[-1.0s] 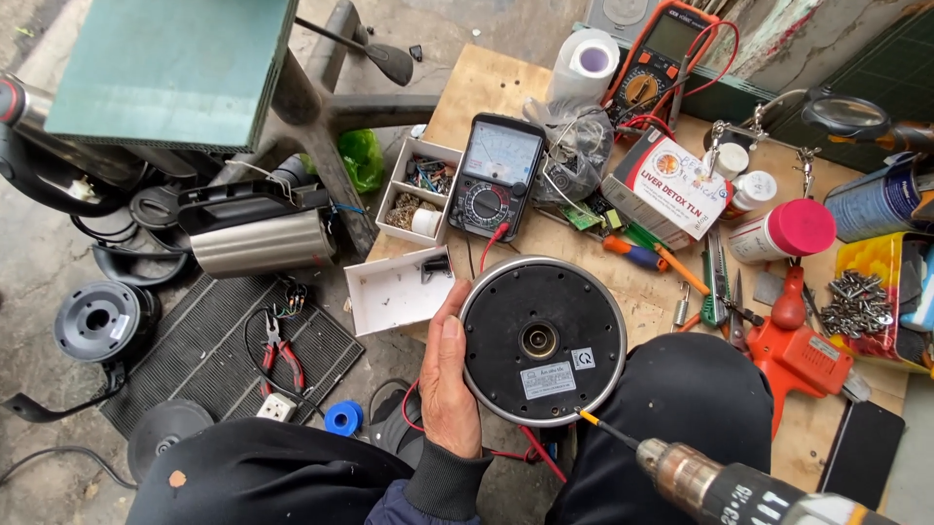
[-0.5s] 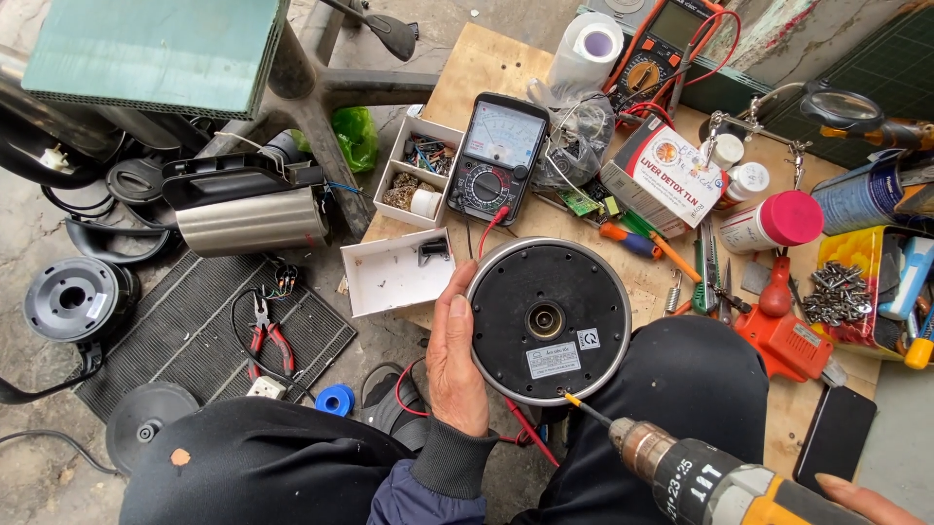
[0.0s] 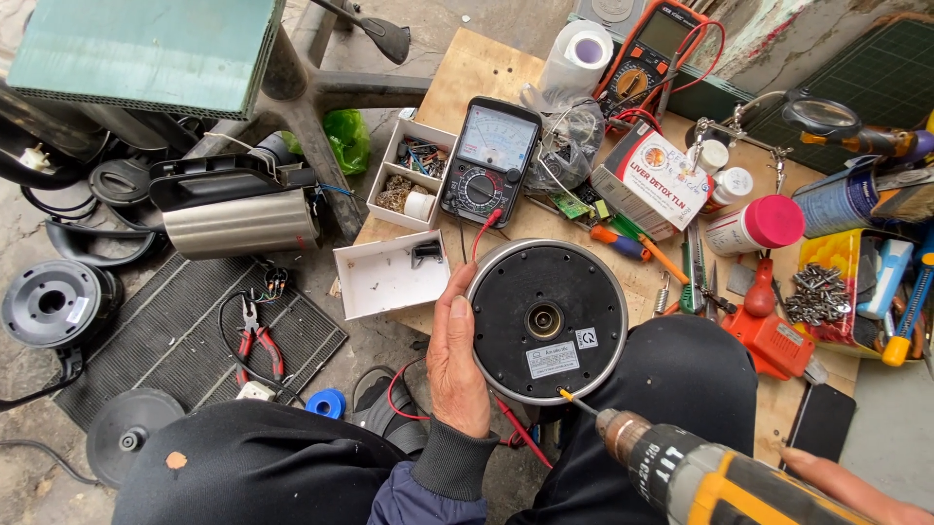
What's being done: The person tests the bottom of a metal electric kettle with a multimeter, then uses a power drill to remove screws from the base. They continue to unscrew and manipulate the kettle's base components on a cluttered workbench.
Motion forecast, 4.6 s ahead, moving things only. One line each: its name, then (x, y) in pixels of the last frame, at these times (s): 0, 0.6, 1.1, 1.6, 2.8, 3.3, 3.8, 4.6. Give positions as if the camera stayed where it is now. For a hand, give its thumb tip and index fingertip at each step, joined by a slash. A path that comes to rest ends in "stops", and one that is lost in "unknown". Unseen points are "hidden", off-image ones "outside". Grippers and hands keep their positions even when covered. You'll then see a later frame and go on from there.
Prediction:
yellow and grey cordless drill: hidden (742, 473) (748, 471) (750, 475) (741, 456) (761, 461) (764, 426) (768, 373)
steel electric kettle with round black labelled base: (546, 321) (549, 326) (553, 325) (552, 326) (534, 314) (531, 312) (527, 309) (552, 331)
left hand: (456, 305)/(471, 267) (484, 308)/(476, 276) (486, 312)/(477, 281) (486, 315)/(477, 282) (554, 386)/(554, 381) (550, 378)/(546, 381) (546, 369)/(539, 374) (478, 354)/(483, 350)

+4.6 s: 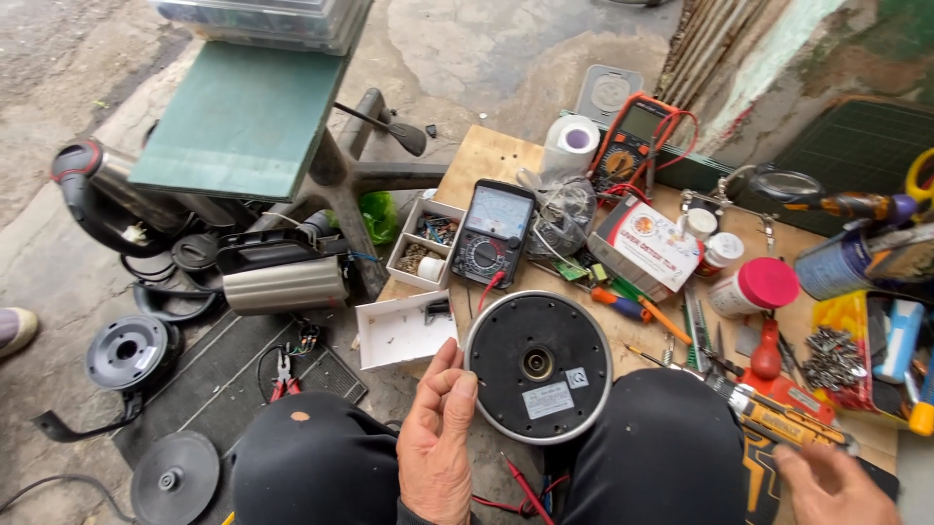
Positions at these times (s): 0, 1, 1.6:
yellow and grey cordless drill: (781, 426) (737, 396) (737, 396)
steel electric kettle with round black labelled base: (537, 365) (558, 369) (507, 365)
left hand: (469, 383)/(476, 381) (375, 328)/(371, 334) (468, 340)/(481, 290)
right hand: (759, 436)/(792, 454) (586, 452)/(563, 344) (739, 347)/(733, 351)

